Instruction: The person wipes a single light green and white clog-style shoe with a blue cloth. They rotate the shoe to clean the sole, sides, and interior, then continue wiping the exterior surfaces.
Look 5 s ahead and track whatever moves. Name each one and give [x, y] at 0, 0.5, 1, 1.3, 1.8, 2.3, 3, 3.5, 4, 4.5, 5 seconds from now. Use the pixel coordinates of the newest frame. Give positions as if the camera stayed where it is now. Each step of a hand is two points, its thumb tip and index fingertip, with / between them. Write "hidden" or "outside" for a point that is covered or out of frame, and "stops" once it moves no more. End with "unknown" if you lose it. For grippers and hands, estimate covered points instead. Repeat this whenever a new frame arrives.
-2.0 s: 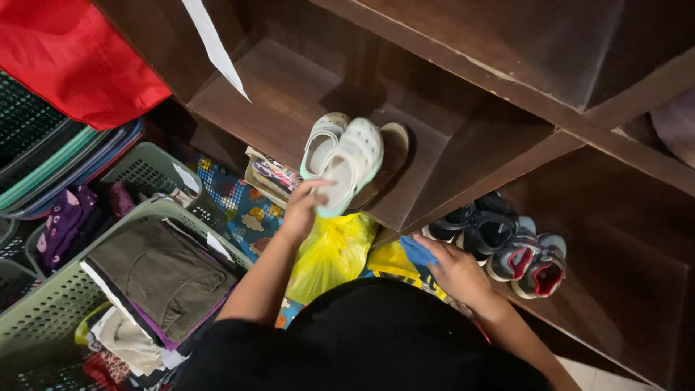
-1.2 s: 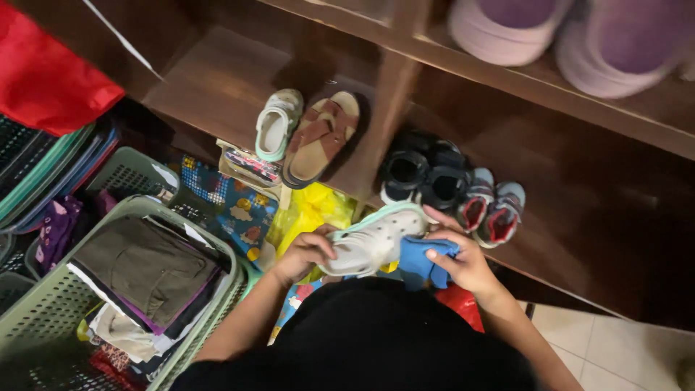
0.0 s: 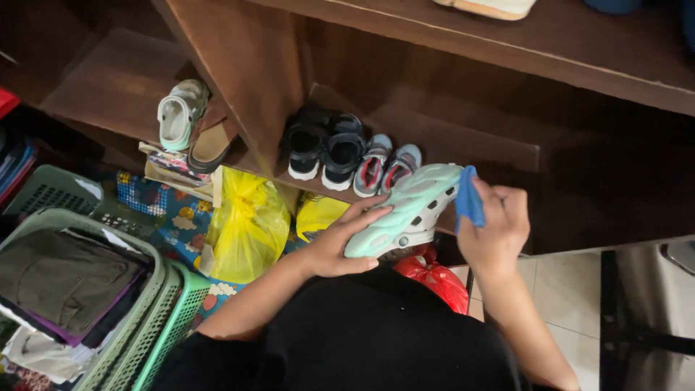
blue cloth: [469, 200] [449, 203] [450, 198] [453, 203] [450, 209] [482, 214] [454, 208] [437, 216] [439, 228] [436, 225] [444, 220]
right hand: [474, 199]/[475, 182] [460, 202]/[453, 187] [462, 196]/[454, 181] [457, 200]/[455, 186] [461, 204]/[455, 187] [480, 197]/[500, 201] [464, 199]/[458, 188] [447, 212]/[439, 198] [435, 221]/[422, 210] [430, 223]/[418, 211] [445, 213]/[433, 201]

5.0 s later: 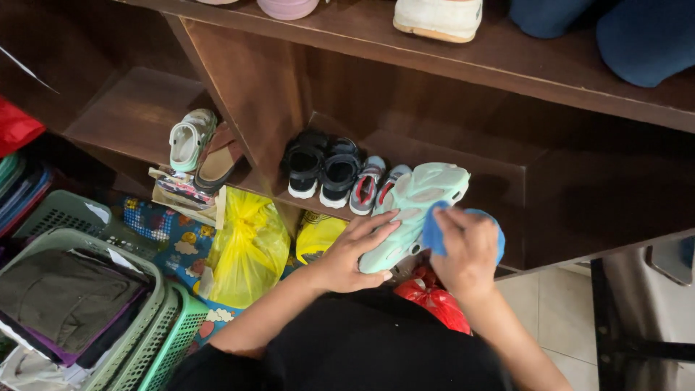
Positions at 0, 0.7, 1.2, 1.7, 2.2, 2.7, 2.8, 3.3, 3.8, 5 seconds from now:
light green and white clog: [413, 214] [425, 217] [410, 199] [395, 187] [392, 192] [388, 200] [390, 199] [390, 187] [391, 180] [396, 173]
blue cloth: [444, 229] [455, 230] [436, 217] [423, 206] [428, 204] [449, 195] [438, 201] [414, 216] [415, 214] [394, 219]
left hand: [391, 278]/[398, 224] [400, 279]/[408, 220] [383, 260]/[394, 202] [360, 243]/[377, 189] [355, 246]/[373, 192] [353, 256]/[368, 203] [357, 257]/[370, 202] [363, 250]/[371, 193] [365, 243]/[372, 185] [369, 235]/[375, 182]
right hand: [446, 223]/[435, 211] [465, 230]/[455, 213] [443, 214]/[432, 200] [430, 205]/[422, 189] [437, 205]/[428, 189] [461, 198]/[455, 181] [447, 201]/[441, 187] [414, 216]/[401, 199] [415, 223]/[400, 196] [393, 216]/[382, 205]

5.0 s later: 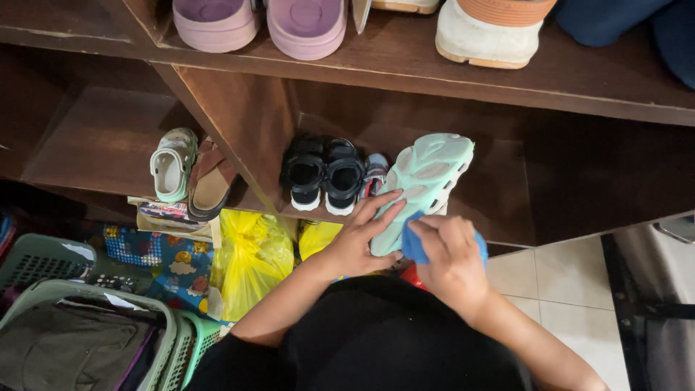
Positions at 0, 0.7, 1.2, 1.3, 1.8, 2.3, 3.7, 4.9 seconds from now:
light green and white clog: [422, 189] [418, 197] [424, 207] [426, 206] [426, 213] [421, 211] [418, 220] [422, 209]
blue cloth: [429, 239] [447, 227] [470, 223] [471, 222] [469, 215] [463, 213] [488, 196] [457, 217]
left hand: [402, 256]/[403, 204] [396, 259]/[400, 204] [394, 263]/[406, 210] [394, 262]/[406, 209] [390, 267]/[404, 212] [385, 268]/[398, 213] [378, 275]/[392, 222] [390, 269]/[399, 214]
right hand: [427, 236]/[414, 226] [446, 236]/[431, 210] [464, 228]/[448, 206] [466, 226]/[449, 205] [481, 219]/[468, 200] [475, 215]/[463, 198] [498, 196]/[490, 179] [468, 216]/[455, 204]

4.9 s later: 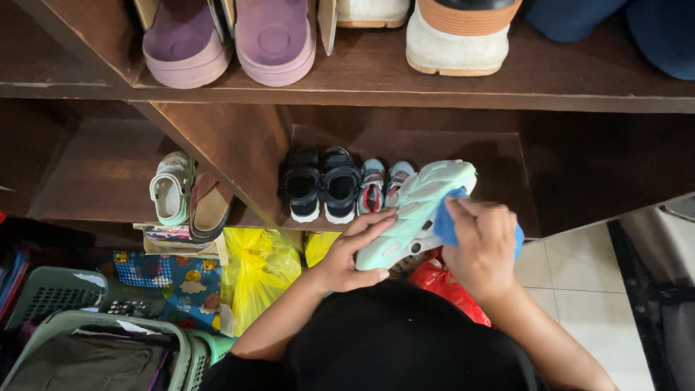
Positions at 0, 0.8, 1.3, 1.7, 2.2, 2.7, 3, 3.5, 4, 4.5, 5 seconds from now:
light green and white clog: [416, 214] [418, 204] [384, 194] [369, 190] [379, 191] [387, 189] [380, 190] [377, 197] [385, 189] [369, 177] [381, 181]
blue cloth: [452, 219] [455, 198] [412, 203] [401, 208] [419, 214] [416, 223] [403, 220] [403, 223] [393, 225] [383, 235] [400, 227]
left hand: [389, 278]/[393, 221] [391, 265]/[397, 212] [361, 256]/[363, 206] [348, 251]/[348, 204] [355, 250]/[355, 199] [364, 250]/[363, 202] [359, 249]/[357, 201] [347, 245]/[358, 189] [355, 236]/[359, 176] [342, 207]/[342, 170] [358, 226]/[358, 180]
right hand: [463, 217]/[449, 206] [466, 198]/[458, 182] [408, 204]/[400, 190] [385, 220]/[377, 197] [394, 219]/[387, 201] [383, 238]/[369, 219] [400, 226]/[390, 205] [368, 245]/[350, 229] [392, 224]/[370, 211] [368, 245]/[348, 225] [381, 236]/[358, 219]

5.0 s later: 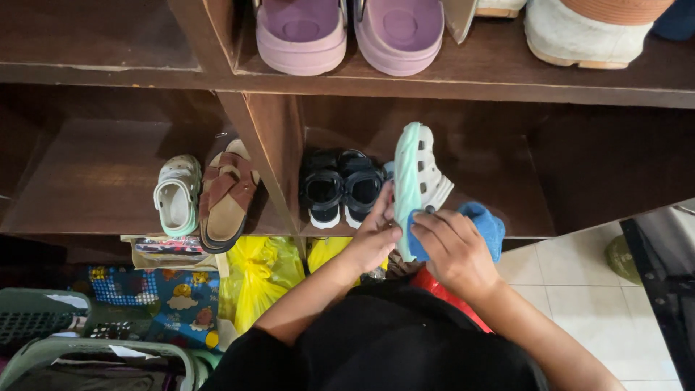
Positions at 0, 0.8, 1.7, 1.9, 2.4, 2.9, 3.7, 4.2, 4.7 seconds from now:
light green and white clog: [417, 185] [389, 168] [381, 173] [371, 174] [371, 174] [372, 174] [391, 183] [385, 179] [406, 192]
blue cloth: [462, 231] [445, 242] [435, 237] [438, 245] [435, 241] [434, 235] [436, 241] [421, 246] [427, 245]
left hand: [399, 231]/[388, 184] [392, 206]/[363, 167] [396, 215]/[366, 183] [380, 201]/[356, 168] [378, 199]/[364, 169] [373, 200]/[391, 181] [368, 197]/[399, 191] [368, 203]/[388, 187] [380, 214]/[385, 185]
right hand: [439, 242]/[413, 225] [427, 256]/[403, 238] [429, 242]/[408, 222] [427, 257]/[407, 239] [423, 254]/[404, 237] [418, 248]/[401, 234] [419, 268]/[400, 251] [428, 246]/[412, 233] [423, 255]/[412, 237]

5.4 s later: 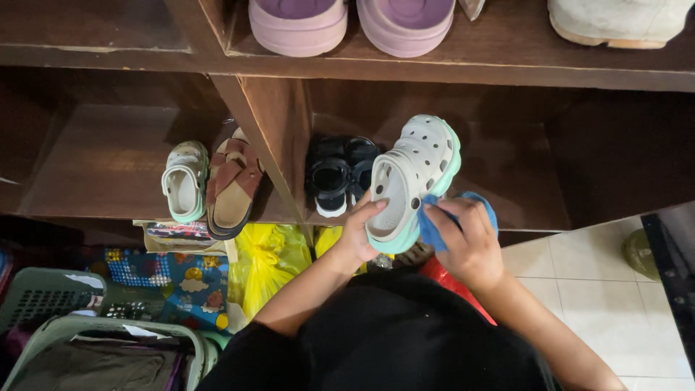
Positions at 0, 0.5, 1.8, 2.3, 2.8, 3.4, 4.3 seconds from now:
blue cloth: [452, 219] [464, 220] [437, 251] [437, 247] [435, 247] [439, 240] [449, 235]
left hand: [389, 203]/[390, 174] [390, 207]/[392, 176] [388, 214]/[392, 183] [389, 215]/[396, 184] [385, 210]/[388, 183] [385, 217]/[389, 189] [384, 221]/[389, 195]
right hand: [436, 228]/[426, 206] [428, 240]/[421, 218] [437, 245]/[424, 233] [444, 243]/[432, 226] [437, 243]/[424, 230] [439, 235]/[429, 221] [443, 220]/[446, 213]

